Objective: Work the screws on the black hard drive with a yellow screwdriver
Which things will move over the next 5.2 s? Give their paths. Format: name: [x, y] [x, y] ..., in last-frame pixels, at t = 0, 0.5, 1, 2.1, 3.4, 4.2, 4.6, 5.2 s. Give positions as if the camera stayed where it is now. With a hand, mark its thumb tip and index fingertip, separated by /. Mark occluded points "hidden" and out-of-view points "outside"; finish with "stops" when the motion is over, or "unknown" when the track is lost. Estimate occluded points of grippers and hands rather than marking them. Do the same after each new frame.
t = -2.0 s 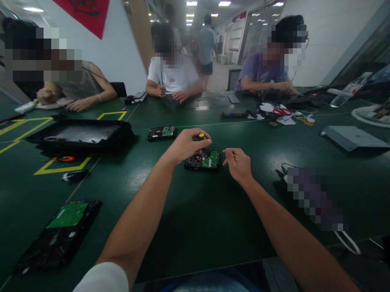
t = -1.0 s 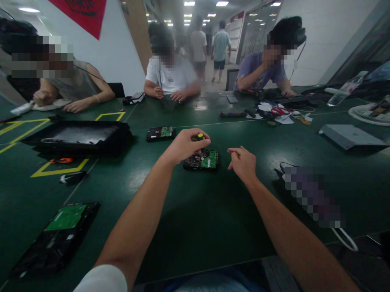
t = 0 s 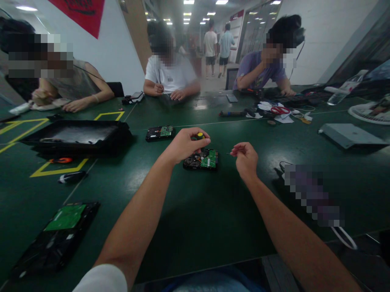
yellow and black screwdriver: [198, 137] [198, 137] [198, 137] [187, 131] [185, 129] [184, 130] [186, 131] [187, 134]
left hand: [212, 141]/[210, 141] [212, 141]/[211, 140] [211, 141]/[210, 140] [202, 134]/[200, 133] [200, 132]/[198, 132] [199, 133]/[197, 133] [200, 135]/[199, 134] [200, 138]/[199, 138]
right hand: [240, 153]/[235, 147] [237, 157]/[232, 156] [222, 164]/[211, 165] [210, 171]/[210, 144] [206, 171]/[209, 159] [210, 162]/[211, 155] [215, 158]/[212, 157] [206, 168]/[199, 165]

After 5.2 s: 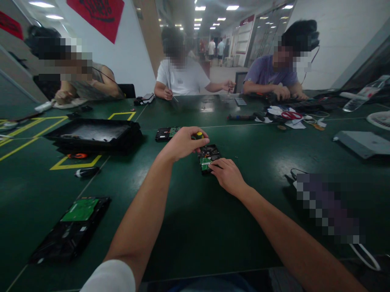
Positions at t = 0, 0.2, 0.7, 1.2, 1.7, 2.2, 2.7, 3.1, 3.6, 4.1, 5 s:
yellow and black screwdriver: [197, 136] [197, 136] [197, 137] [197, 139] [198, 138] [201, 139] [202, 146] [200, 144] stops
left hand: [210, 140]/[209, 140] [210, 140]/[209, 139] [210, 142]/[208, 141] [209, 142]/[208, 142] [209, 142]/[209, 140] [208, 144]/[207, 137] [210, 134]/[209, 141] [208, 133]/[206, 136] stops

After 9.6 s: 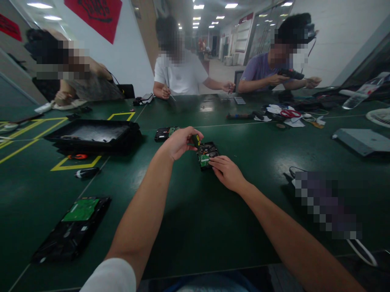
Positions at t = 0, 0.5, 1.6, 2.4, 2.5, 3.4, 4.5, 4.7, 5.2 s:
left hand: [198, 132]/[202, 137] [198, 132]/[199, 131] [207, 133]/[208, 135] [204, 134]/[206, 134] [202, 133]/[203, 135] [205, 135]/[203, 138] [206, 133]/[205, 141] stops

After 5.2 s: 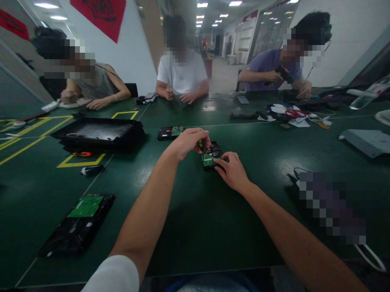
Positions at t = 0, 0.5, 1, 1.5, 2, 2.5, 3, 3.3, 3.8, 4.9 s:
right hand: [217, 166]/[214, 160] [218, 166]/[215, 159] [215, 167]/[211, 157] [216, 166]/[212, 157] [217, 165]/[213, 157] [218, 167]/[216, 158] [226, 164]/[221, 156] stops

